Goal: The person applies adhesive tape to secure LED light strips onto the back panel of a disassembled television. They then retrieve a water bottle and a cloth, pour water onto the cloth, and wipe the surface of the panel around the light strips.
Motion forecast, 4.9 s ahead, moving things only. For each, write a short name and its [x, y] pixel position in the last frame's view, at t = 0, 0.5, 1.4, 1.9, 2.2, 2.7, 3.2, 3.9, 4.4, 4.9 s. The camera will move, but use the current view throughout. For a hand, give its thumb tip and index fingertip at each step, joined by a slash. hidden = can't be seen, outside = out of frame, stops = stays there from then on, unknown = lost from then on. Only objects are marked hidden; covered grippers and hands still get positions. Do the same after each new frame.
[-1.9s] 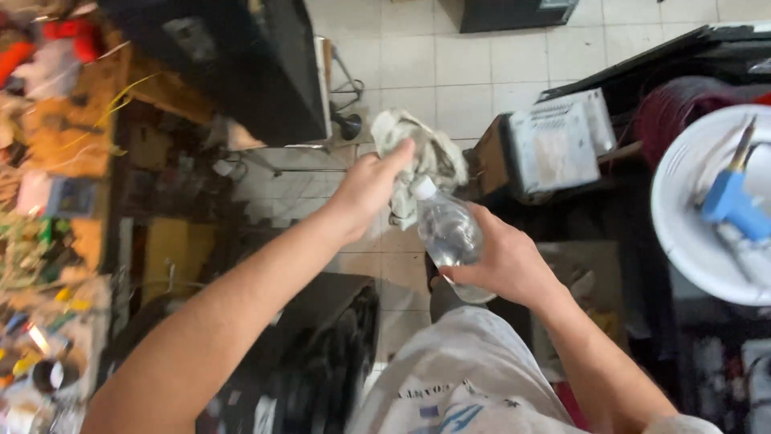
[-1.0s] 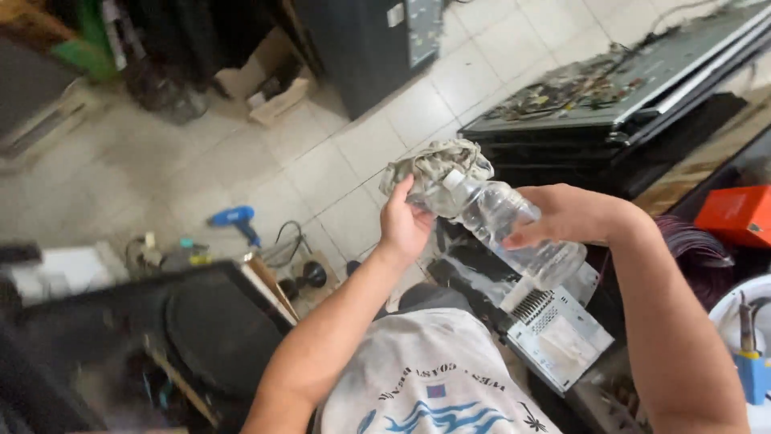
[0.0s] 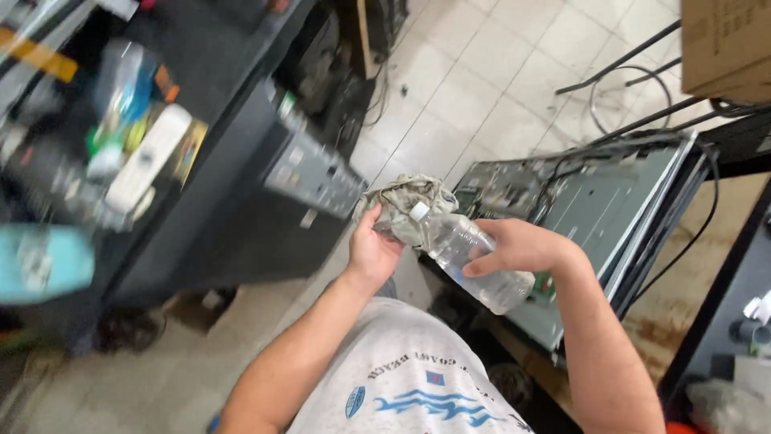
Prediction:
crumpled grey-green cloth: [407, 205] outside outside outside outside outside outside outside outside outside
clear plastic water bottle: [473, 259] [525, 3] outside outside hidden hidden hidden hidden hidden hidden
left hand: [383, 201]/[397, 198] outside outside outside outside outside outside outside outside outside
right hand: [464, 282]/[464, 244] [505, 21]/outside outside outside unknown

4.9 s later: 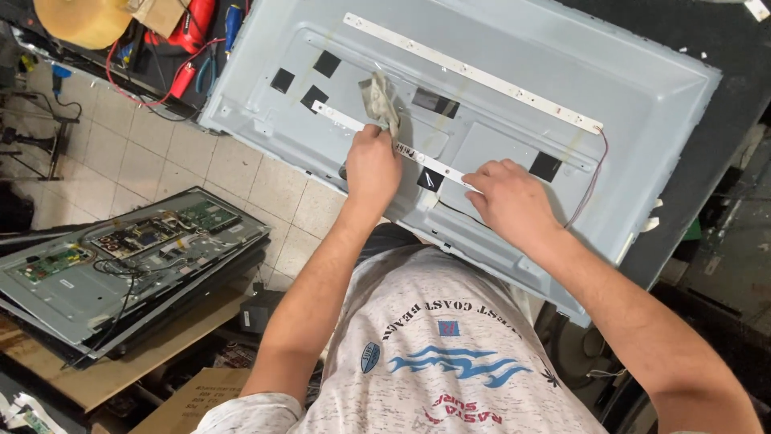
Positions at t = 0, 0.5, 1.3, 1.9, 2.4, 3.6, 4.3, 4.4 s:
crumpled grey-green cloth: [379, 106] [397, 114] [398, 116] [385, 112] [391, 104] [402, 110] [373, 108] [385, 100]
left hand: [391, 150]/[387, 147] [397, 156]/[403, 161] [402, 160]/[401, 160] [399, 151]/[395, 150] [388, 144]/[383, 140] [410, 152]/[404, 150] [384, 143]/[376, 139] [391, 146]/[389, 139]

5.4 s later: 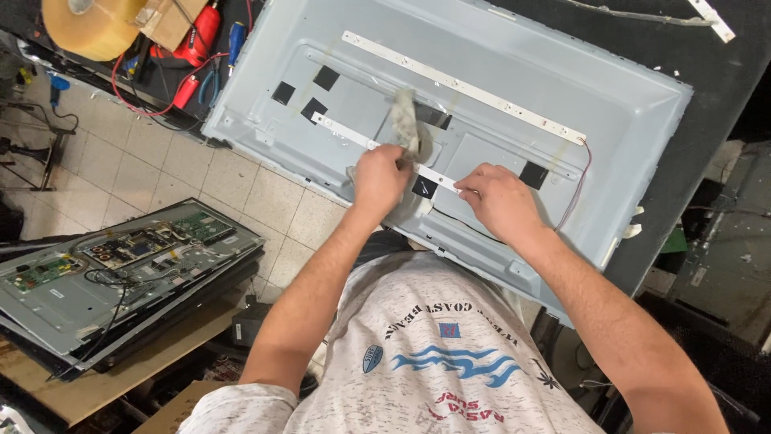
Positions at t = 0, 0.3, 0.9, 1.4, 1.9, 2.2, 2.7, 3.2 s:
crumpled grey-green cloth: [404, 124] [407, 124] [402, 131] [147, 164] outside outside hidden hidden
left hand: [406, 165]/[404, 164] [407, 168]/[405, 165] [400, 174]/[401, 171] [155, 160]/[137, 158] outside outside outside [158, 55]/[163, 65]
right hand: [465, 192]/[462, 189] [466, 192]/[462, 190] [469, 194]/[461, 186] [507, 198]/[506, 183] [435, 174]/[440, 159] [426, 189]/[434, 175] [387, 204]/[394, 209] [363, 172]/[362, 167]

